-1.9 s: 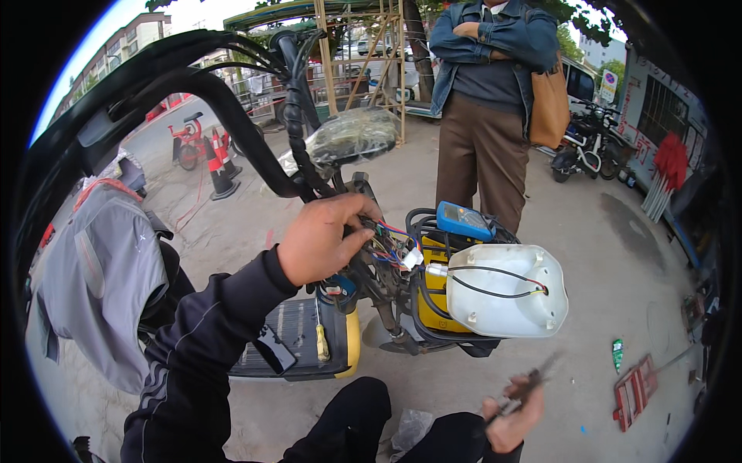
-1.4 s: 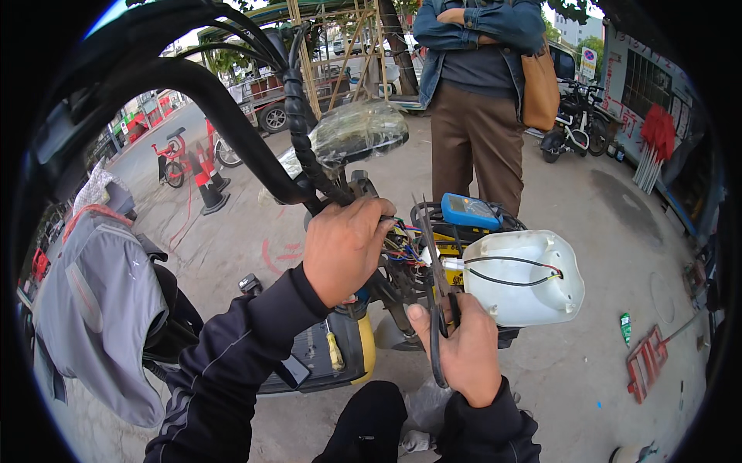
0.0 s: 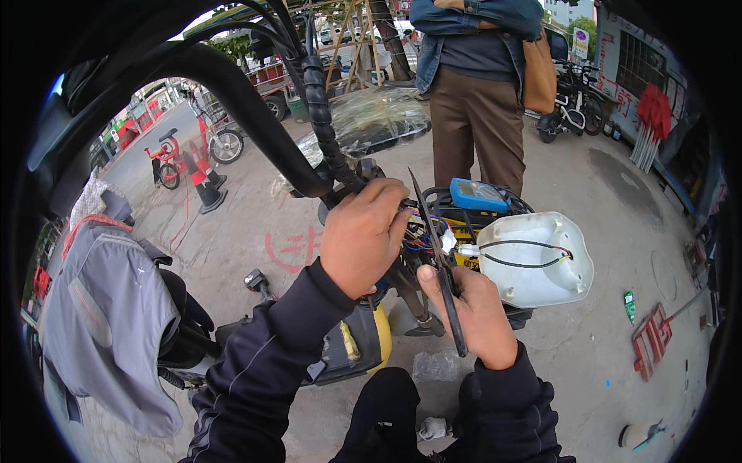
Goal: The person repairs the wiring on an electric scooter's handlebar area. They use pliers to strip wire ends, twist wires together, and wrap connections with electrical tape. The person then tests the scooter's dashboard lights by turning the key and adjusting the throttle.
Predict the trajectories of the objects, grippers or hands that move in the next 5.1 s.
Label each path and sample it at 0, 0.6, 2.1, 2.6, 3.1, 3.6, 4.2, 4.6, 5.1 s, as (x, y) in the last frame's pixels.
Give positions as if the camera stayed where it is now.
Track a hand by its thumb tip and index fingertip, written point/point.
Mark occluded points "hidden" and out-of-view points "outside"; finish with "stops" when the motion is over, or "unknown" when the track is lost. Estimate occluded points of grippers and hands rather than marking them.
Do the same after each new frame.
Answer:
large black-handled scissors: (442, 266) (433, 260) (423, 260) (420, 261) (418, 264) (421, 267) (427, 265) stops
bundle of coloured wires: (415, 225) (419, 227) (429, 225) (430, 224) (429, 224) (428, 225) (429, 229) stops
left hand: (403, 212)/(405, 196) (404, 215)/(404, 206) (404, 221)/(401, 211) (405, 221)/(398, 215) (404, 221)/(398, 214) (406, 222)/(399, 215) (408, 228)/(402, 221) stops
right hand: (419, 271)/(449, 303) (414, 276)/(454, 287) (401, 279)/(441, 278) (407, 287)/(438, 278) (408, 295)/(437, 285) (410, 294)/(434, 287) (413, 293)/(428, 300) (421, 290)/(429, 311) (422, 290)/(419, 311)

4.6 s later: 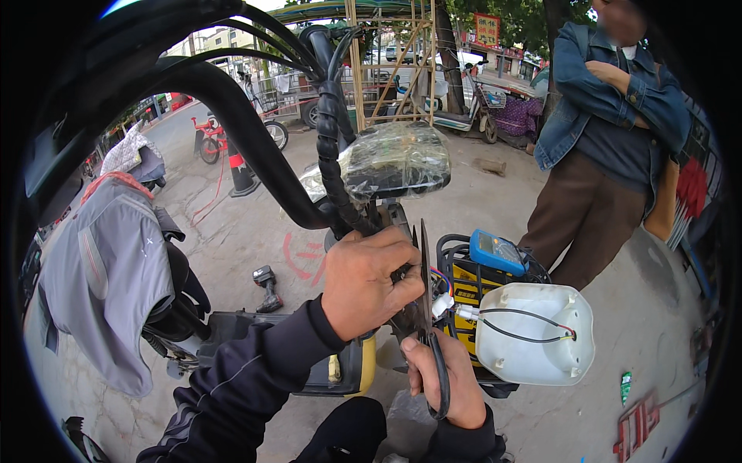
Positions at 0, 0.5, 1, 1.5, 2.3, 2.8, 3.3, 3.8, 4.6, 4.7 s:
large black-handled scissors: (427, 317) (427, 318) (429, 319) (428, 319) (455, 358) (425, 332) stops
right hand: (407, 340)/(412, 361) (407, 342)/(401, 358) (411, 342)/(401, 361) (409, 344)/(403, 365) (423, 397)/(446, 394) (385, 368)/(433, 369) (404, 354)/(436, 364) (393, 357)/(435, 362) (403, 348)/(418, 360) (403, 349)/(418, 360)

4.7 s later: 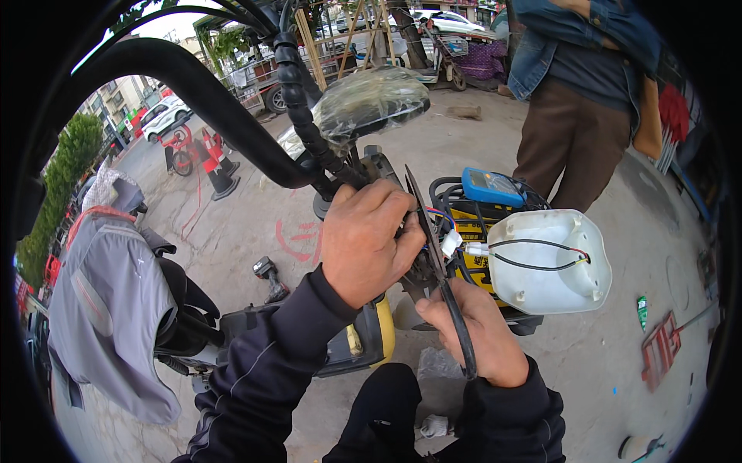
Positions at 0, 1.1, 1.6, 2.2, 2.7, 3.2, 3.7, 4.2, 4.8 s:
large black-handled scissors: (441, 273) (436, 269) (427, 258) (427, 257) (441, 263) (461, 252) (535, 431) hidden hidden
bundle of coloured wires: (434, 226) (428, 224) (425, 222) (426, 225) (423, 229) (425, 228) (393, 207) (418, 227) (422, 217)
left hand: (409, 221)/(408, 213) (408, 218)/(409, 208) (403, 218)/(406, 210) (404, 219)/(403, 213) (408, 217)/(411, 211) (406, 216)/(409, 209) (369, 195)/(371, 182) (391, 224)/(398, 210) (403, 223)/(411, 212)
right hand: (419, 300)/(436, 310) (408, 298)/(438, 306) (383, 299)/(440, 294) (412, 293)/(439, 291) (425, 299)/(432, 303) (446, 289)/(448, 299) (520, 430)/(519, 440) (569, 382)/(567, 383) (429, 224)/(426, 202)

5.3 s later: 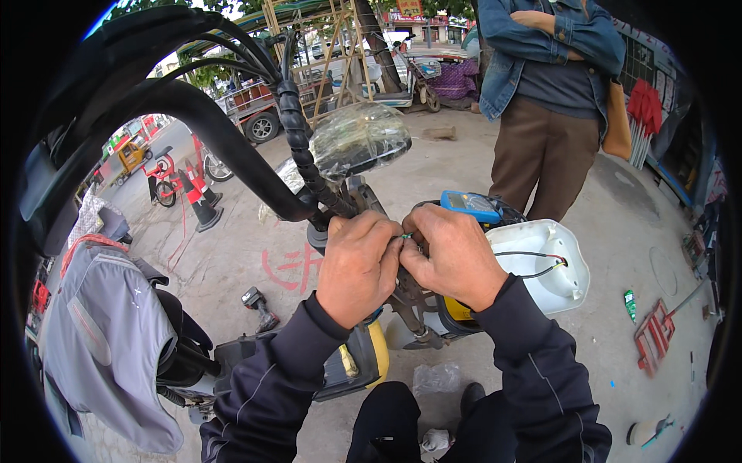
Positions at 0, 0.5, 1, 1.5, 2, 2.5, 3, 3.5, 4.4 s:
left hand: (393, 245)/(397, 237) (391, 245)/(399, 235) (388, 245)/(399, 232) (392, 242)/(398, 234) (393, 242)/(398, 238) (394, 241)/(399, 238) (393, 239)/(397, 233) (390, 239)/(394, 234) (387, 264)/(388, 236)
right hand: (412, 243)/(415, 233) (412, 240)/(420, 238) (410, 238)/(417, 231) (411, 236)/(417, 229) (410, 237)/(417, 230) (440, 207)/(448, 201) (468, 344)/(478, 344) (485, 333)/(488, 328) (435, 252)/(429, 248)

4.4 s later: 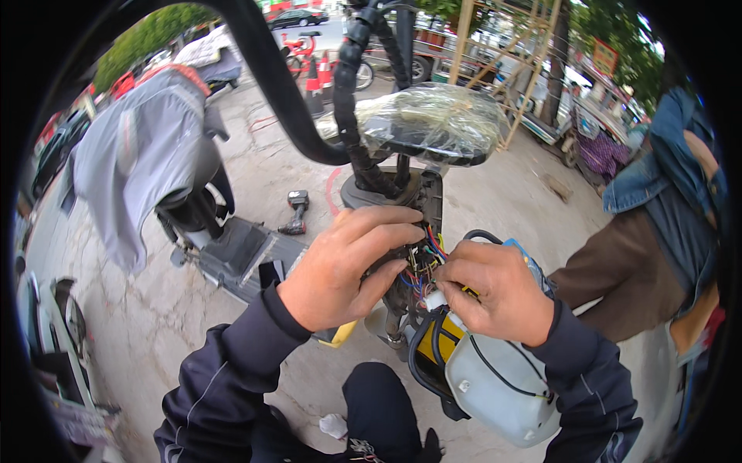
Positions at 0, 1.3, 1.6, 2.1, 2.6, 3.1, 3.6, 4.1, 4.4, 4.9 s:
bundle of coloured wires: (423, 262) (437, 261) (438, 255) (438, 265) (436, 257) (434, 255) stops
left hand: (394, 262)/(411, 239) (424, 232)/(434, 248) (425, 219)/(426, 224) (437, 229)/(427, 228) (429, 241)/(426, 224) (425, 246)/(421, 225) (420, 252)/(423, 234) (427, 249)/(417, 224) stops
right hand: (450, 288)/(447, 280) (464, 286)/(454, 274) (462, 286)/(454, 274) (452, 263)/(446, 256) (455, 253)/(452, 249) (449, 250)/(450, 246) (452, 252)/(452, 248) (451, 254)/(447, 247) stops

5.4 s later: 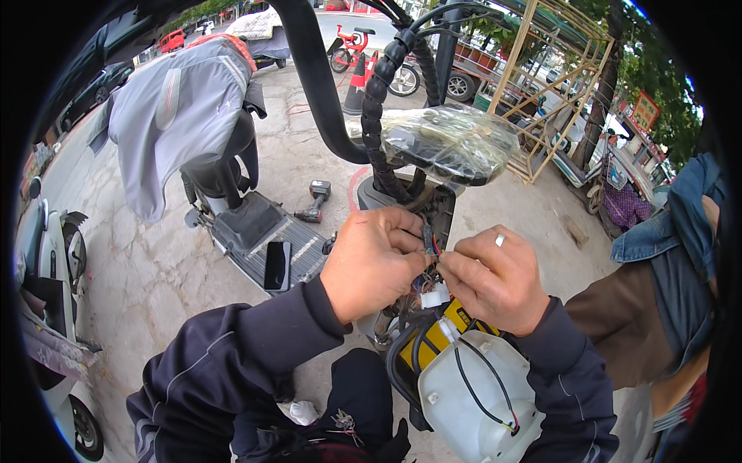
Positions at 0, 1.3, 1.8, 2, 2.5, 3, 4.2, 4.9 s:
right hand: (453, 272)/(449, 261) (460, 270)/(445, 248) (460, 273)/(445, 251) (447, 259)/(445, 250) (463, 252)/(457, 244) (450, 266)/(445, 251) (443, 258)/(445, 269) (449, 270)/(443, 254)

